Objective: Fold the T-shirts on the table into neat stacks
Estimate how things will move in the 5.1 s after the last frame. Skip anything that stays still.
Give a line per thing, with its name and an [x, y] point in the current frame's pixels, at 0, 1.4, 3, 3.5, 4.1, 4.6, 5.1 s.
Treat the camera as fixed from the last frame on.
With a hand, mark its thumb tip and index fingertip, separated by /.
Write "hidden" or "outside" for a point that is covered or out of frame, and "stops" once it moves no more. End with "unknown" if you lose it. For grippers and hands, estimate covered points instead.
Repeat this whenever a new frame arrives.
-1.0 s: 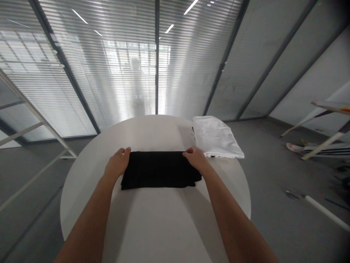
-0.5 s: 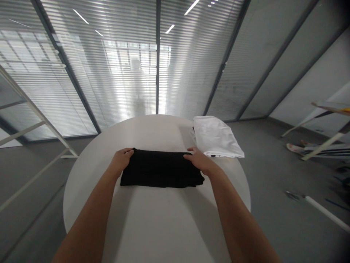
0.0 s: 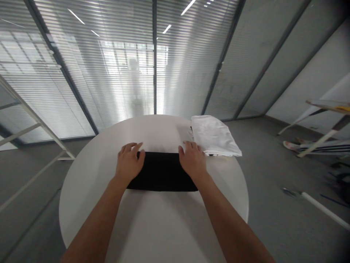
black T-shirt: [161, 172] [163, 181] [165, 183] [216, 118] [214, 131] stops
left hand: [143, 151]/[142, 144] [147, 158]/[145, 151] [128, 154]/[126, 149] [129, 155]/[126, 151] [130, 155]/[127, 151] [135, 157]/[131, 150] unknown
right hand: [181, 148]/[184, 143] [173, 161]/[182, 164] [166, 157]/[169, 159] [226, 103]/[222, 109] [221, 127]/[223, 120] [173, 162]/[175, 151] [173, 164]/[174, 152]

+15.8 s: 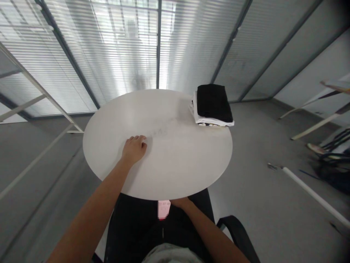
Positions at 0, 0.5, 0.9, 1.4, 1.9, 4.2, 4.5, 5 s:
black T-shirt: [214, 103] [214, 103] [214, 103] [203, 106] [179, 113] [126, 144] [125, 142] [132, 140]
left hand: [142, 143]/[145, 138] [143, 144]/[146, 139] [143, 143]/[146, 139] [143, 140]/[148, 139] [173, 112]/[163, 96] unknown
right hand: [167, 193]/[163, 192] [180, 225]/[172, 225] [219, 118]/[221, 110] unknown

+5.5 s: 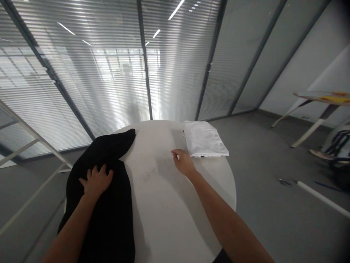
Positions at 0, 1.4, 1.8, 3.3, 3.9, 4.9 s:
black T-shirt: [101, 194] [87, 152] stops
white T-shirt: [205, 139] [151, 149] [145, 160] [153, 160] [140, 163] [100, 190]
right hand: [176, 156]/[171, 153] [174, 120]/[173, 118] [166, 142]/[164, 134] unknown

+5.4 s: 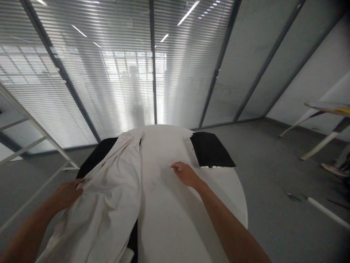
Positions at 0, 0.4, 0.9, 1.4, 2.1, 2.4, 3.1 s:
white T-shirt: [107, 201] [105, 193] stops
black T-shirt: [212, 150] [212, 150] [212, 150] [203, 144] [170, 168] [162, 172] [155, 181]
left hand: [83, 185]/[87, 179] [146, 169]/[146, 160] [151, 171]/[152, 164] [153, 169]/[154, 164] [148, 162]/[151, 160] [133, 166]/[135, 165] [129, 165]/[131, 174]
right hand: [175, 168]/[171, 168] [188, 161]/[184, 159] [204, 157]/[206, 151] [209, 149]/[207, 144] [188, 162]/[183, 156] [193, 157]/[195, 146] [179, 145]/[178, 144]

